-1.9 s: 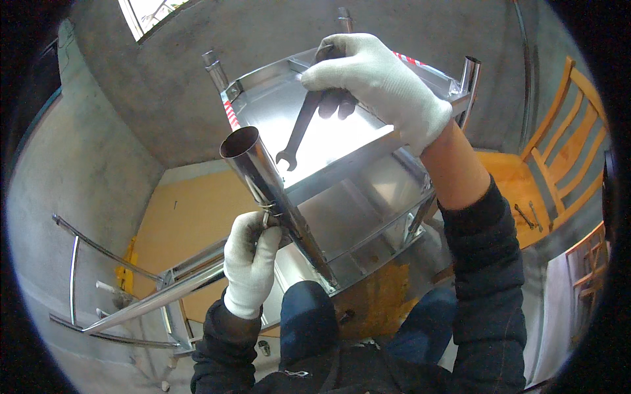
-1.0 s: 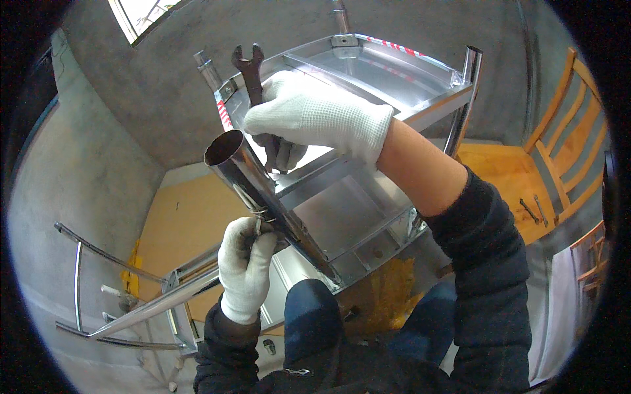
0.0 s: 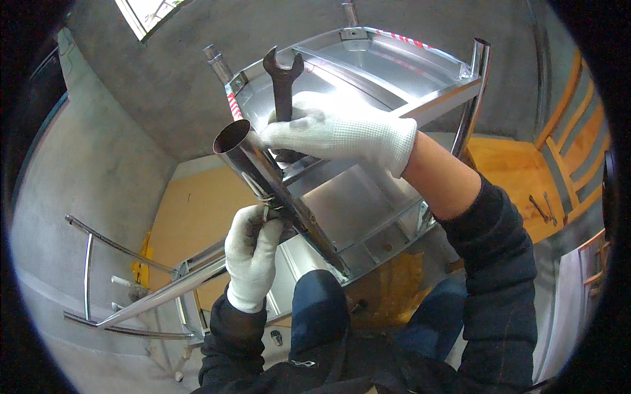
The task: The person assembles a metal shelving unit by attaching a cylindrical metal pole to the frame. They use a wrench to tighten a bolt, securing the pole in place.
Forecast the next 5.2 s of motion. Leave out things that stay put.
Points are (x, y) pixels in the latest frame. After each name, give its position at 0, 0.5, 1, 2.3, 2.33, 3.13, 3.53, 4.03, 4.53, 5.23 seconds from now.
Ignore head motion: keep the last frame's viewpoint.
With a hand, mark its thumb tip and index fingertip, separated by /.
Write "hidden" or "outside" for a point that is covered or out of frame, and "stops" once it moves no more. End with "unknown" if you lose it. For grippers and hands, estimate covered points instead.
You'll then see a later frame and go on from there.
dark double open-end wrench: (283, 105) (292, 109) (301, 111) (304, 116) (304, 115) (301, 114) (305, 112) (302, 112) (301, 114) (297, 118)
small silver hex key: (265, 212) (266, 210) (269, 209) (291, 213) (292, 213) (257, 210) (240, 209) (249, 210) (254, 208) (237, 198)
left hand: (274, 225)/(270, 211) (275, 223)/(273, 212) (273, 218)/(281, 212) (274, 218)/(262, 210) (274, 218)/(265, 210) (263, 208)/(264, 196) (251, 214)/(246, 213) (257, 214)/(249, 211) (260, 213)/(252, 209) (260, 207)/(257, 211)
right hand: (257, 141)/(275, 151) (278, 151)/(282, 150) (285, 154)/(286, 151) (289, 174)/(287, 159) (290, 170)/(288, 157) (286, 156)/(284, 152) (288, 157)/(285, 152) (285, 156)/(283, 151) (284, 158)/(279, 150) (280, 160)/(280, 154)

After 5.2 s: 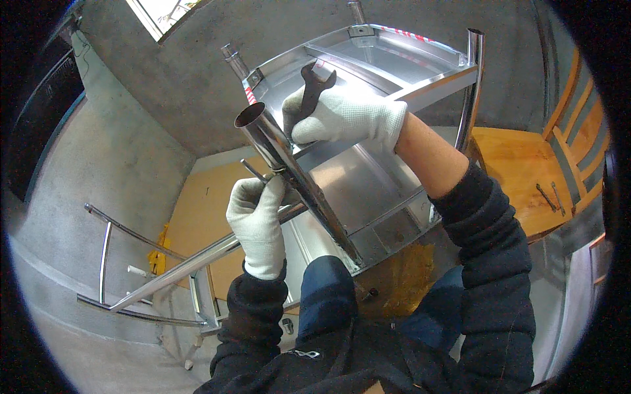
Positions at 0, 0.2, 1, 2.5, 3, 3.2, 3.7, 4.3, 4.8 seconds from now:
dark double open-end wrench: (308, 103) (309, 102) (319, 132) (345, 130) (337, 146) (341, 150) (323, 145) (345, 162) (335, 157)
small silver hex key: (255, 172) (259, 168) hidden hidden hidden hidden hidden hidden (270, 209)
left hand: (276, 180)/(272, 185) (278, 180)/(275, 184) (264, 210)/(255, 193) (294, 227)/(292, 208) (285, 251)/(287, 227) (288, 242)/(289, 224) (297, 225)/(287, 212) (304, 214)/(293, 205) (285, 203)/(286, 209)
right hand: (294, 138)/(293, 135) (294, 138)/(296, 135) (307, 150)/(292, 143) (321, 146)/(327, 141) (319, 163)/(312, 147) (321, 164)/(321, 153) (311, 150)/(312, 143) (327, 169)/(323, 156) (315, 158)/(315, 154)

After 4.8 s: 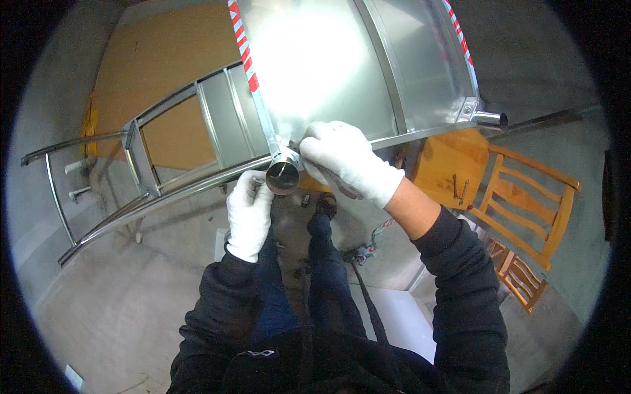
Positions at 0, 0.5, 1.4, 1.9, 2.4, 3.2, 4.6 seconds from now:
dark double open-end wrench: (324, 171) (325, 173) (329, 172) (329, 171) (329, 172) (342, 143) (293, 127)
small silver hex key: (259, 181) (259, 176) (259, 167) hidden hidden hidden hidden
left hand: (273, 181)/(272, 180) (264, 168)/(276, 162) (270, 188)/(269, 176) (267, 188)/(270, 171) (276, 189)/(280, 184) (269, 182)/(285, 180) (279, 189)/(281, 183)
right hand: (307, 163)/(308, 156) (308, 164)/(308, 156) (315, 164)/(312, 156) (314, 167)/(312, 158) (314, 165)/(315, 157) (311, 146)/(312, 141) (296, 145)/(294, 141)

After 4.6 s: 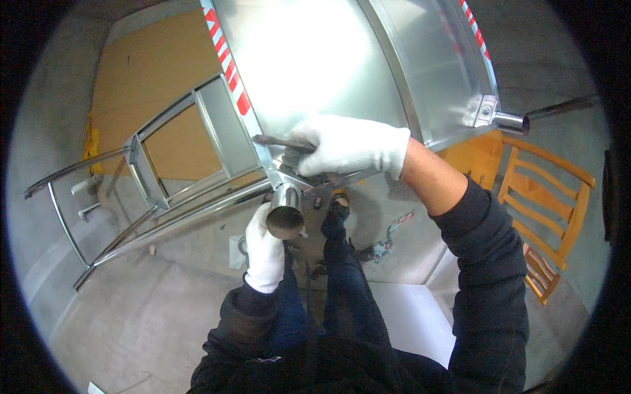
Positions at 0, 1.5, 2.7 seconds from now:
left hand: (285, 212)/(287, 204) (281, 212)/(279, 192) (290, 210)/(284, 199)

